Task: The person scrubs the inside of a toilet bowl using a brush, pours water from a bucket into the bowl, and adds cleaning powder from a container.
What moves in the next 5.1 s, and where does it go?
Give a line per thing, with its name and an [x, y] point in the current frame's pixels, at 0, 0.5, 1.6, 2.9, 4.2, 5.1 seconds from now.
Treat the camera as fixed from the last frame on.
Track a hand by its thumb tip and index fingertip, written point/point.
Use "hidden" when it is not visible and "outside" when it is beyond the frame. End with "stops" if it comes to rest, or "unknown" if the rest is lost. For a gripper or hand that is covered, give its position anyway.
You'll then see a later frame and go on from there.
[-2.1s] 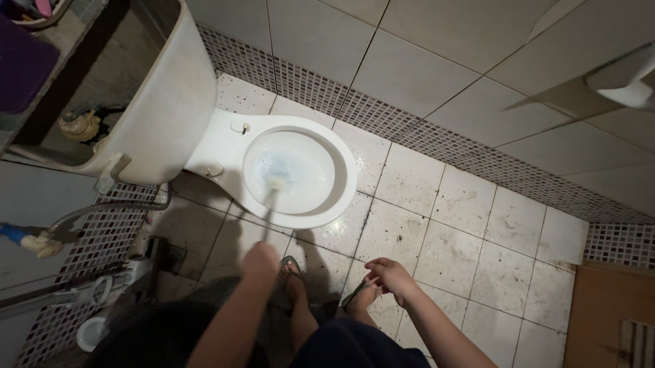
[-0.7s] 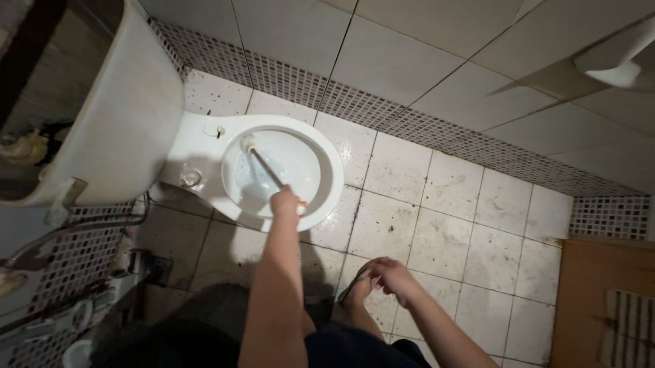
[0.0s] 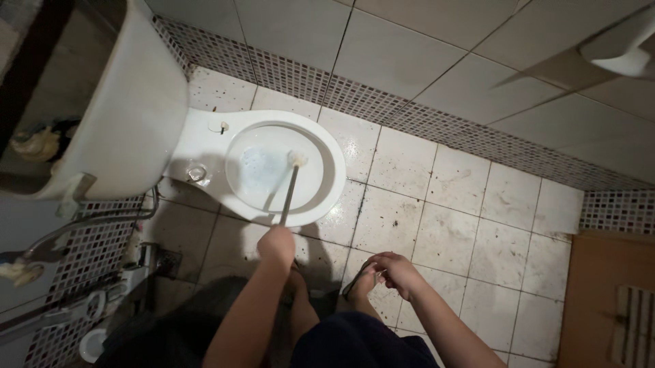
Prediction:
long-handled toilet brush: [290, 192] [249, 186] [264, 201] [257, 183] [337, 185] [325, 139]
left hand: [283, 235]/[279, 236] [250, 224]/[245, 224] [245, 222]/[242, 226] [264, 225]/[262, 228] [328, 240]/[322, 238] [337, 177]/[336, 179]
right hand: [377, 259]/[368, 262] [379, 250]/[373, 253] [386, 260]/[379, 261] [381, 251]/[375, 254] [372, 232]/[385, 215] [383, 234]/[391, 222]

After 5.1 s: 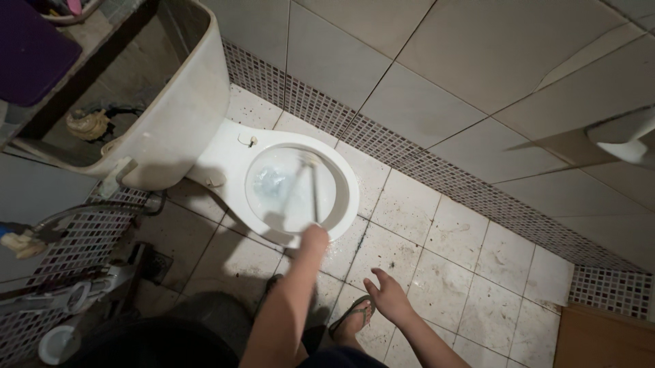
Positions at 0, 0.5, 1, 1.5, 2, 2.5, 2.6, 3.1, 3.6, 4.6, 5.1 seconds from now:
long-handled toilet brush: [314, 192] [323, 207] [328, 202] [298, 212] [283, 195] [291, 197] [291, 194] [315, 200] [326, 163] [367, 150] [400, 139]
left hand: [323, 227]/[321, 230] [313, 244]/[311, 245] [335, 240]/[335, 248] [290, 266]/[289, 269] [234, 282]/[238, 282] [244, 278]/[251, 277] [248, 273]/[255, 273] [266, 277]/[273, 282] [287, 254]/[291, 254] [318, 262]/[318, 257] [349, 257]/[352, 256]
right hand: [366, 281]/[374, 271] [368, 275]/[373, 273] [360, 262]/[351, 269] [321, 239]/[330, 241] [307, 212]/[308, 224] [324, 216]/[320, 214] [327, 211]/[332, 213] [349, 212]/[357, 210] [377, 167]/[387, 156] [413, 125]/[406, 121] [456, 111]/[445, 104]

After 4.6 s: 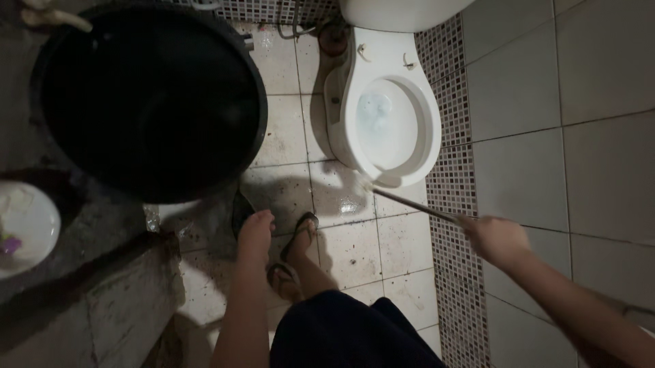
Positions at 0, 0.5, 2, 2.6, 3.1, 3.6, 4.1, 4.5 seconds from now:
long-handled toilet brush: [411, 203] [434, 231] [376, 221] [294, 305] outside [335, 304] [371, 255] [372, 239]
black plastic water dipper: hidden hidden hidden outside outside outside [316, 225] [330, 183]
left hand: [270, 214]/[271, 214] [283, 249]/[282, 254] [276, 338]/[274, 325] outside outside outside [305, 294]/[299, 287] [325, 233]/[321, 227]
right hand: [467, 229]/[461, 223] [497, 263]/[491, 252] [403, 258]/[405, 252] [292, 308]/[291, 313] outside [345, 334]/[342, 347] [386, 308]/[386, 299] [390, 299]/[392, 286]

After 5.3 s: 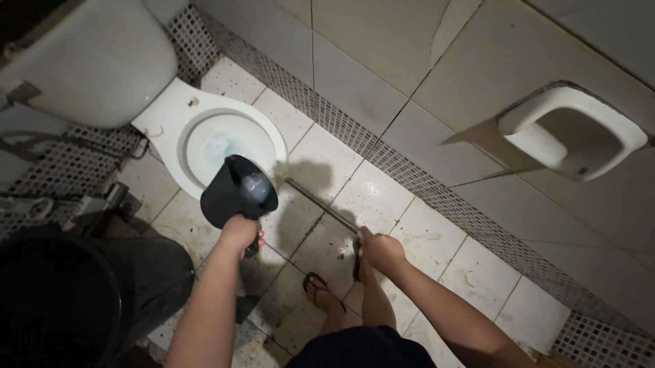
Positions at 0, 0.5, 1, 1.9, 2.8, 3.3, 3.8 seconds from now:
long-handled toilet brush: [320, 203] [305, 170] [287, 143] [291, 128] [192, 87] [179, 111] [207, 159]
black plastic water dipper: [238, 192] [229, 161] [211, 117] [188, 93] [59, 107] [46, 123] [81, 165]
left hand: [258, 227]/[260, 226] [249, 194]/[252, 199] [230, 153]/[235, 156] [211, 130]/[212, 136] [101, 131]/[106, 134] [96, 143]/[104, 146] [130, 191]/[137, 197]
right hand: [361, 244]/[364, 227] [341, 212]/[344, 208] [317, 175]/[322, 171] [320, 153]/[322, 158] [233, 107]/[235, 100] [230, 134]/[236, 132] [261, 162]/[268, 162]

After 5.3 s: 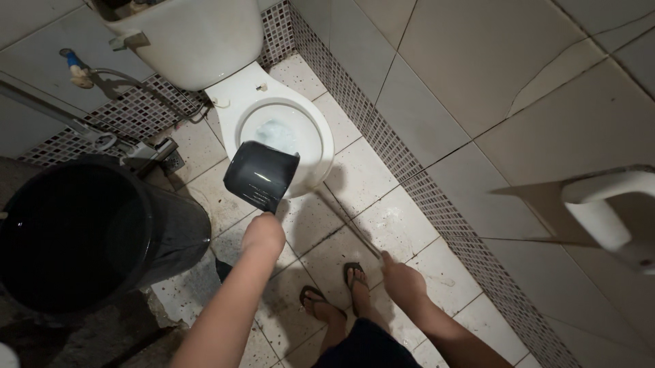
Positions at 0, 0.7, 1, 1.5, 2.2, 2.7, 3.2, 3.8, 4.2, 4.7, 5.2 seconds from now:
long-handled toilet brush: [350, 222] [310, 241] [290, 250] [268, 241] [274, 241] [290, 238] [324, 209] [342, 204] [337, 221] [326, 223] [310, 229]
black plastic water dipper: [261, 177] [172, 250] [99, 315] [15, 311] [25, 288] [104, 280] [200, 312] [248, 246] [174, 281] outside outside
left hand: [271, 227]/[269, 224] [235, 316]/[228, 304] [181, 346]/[188, 345] [98, 315]/[101, 312] [108, 314]/[116, 314] [189, 306]/[190, 312] [250, 315]/[247, 320] [283, 237]/[281, 239] [235, 314]/[233, 312] outside outside
right hand: [387, 272]/[384, 253] [353, 281]/[354, 265] [333, 287]/[337, 272] [310, 288]/[317, 272] [317, 290]/[321, 278] [329, 287]/[333, 276] [360, 258]/[363, 250] [378, 252]/[378, 242] [372, 264]/[374, 257] [362, 248]/[365, 253] [344, 250]/[344, 253]

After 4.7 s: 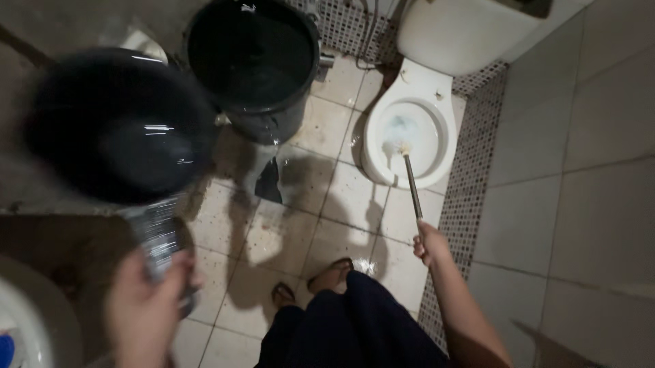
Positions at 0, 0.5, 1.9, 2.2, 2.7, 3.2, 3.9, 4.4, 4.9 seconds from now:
long-handled toilet brush: [412, 186] [402, 179] [404, 158] [403, 140] [385, 113] [401, 129] [387, 163] [403, 179] [397, 168]
black plastic water dipper: [121, 131] [98, 199] hidden hidden hidden outside stops
left hand: [182, 261]/[174, 251] [181, 302]/[173, 288] [278, 189]/[264, 192] [294, 180]/[282, 174] [278, 174]/[266, 172] [274, 165]/[268, 166] [361, 152]/[367, 146] [364, 165]/[368, 163] [360, 169]/[363, 167]
right hand: [421, 221]/[416, 228] [410, 211]/[405, 214] [413, 187]/[414, 185] [405, 168]/[402, 174] [388, 132]/[383, 139] [395, 147]/[389, 154] [382, 186]/[382, 194] [400, 209]/[405, 210] [393, 193]/[395, 197]

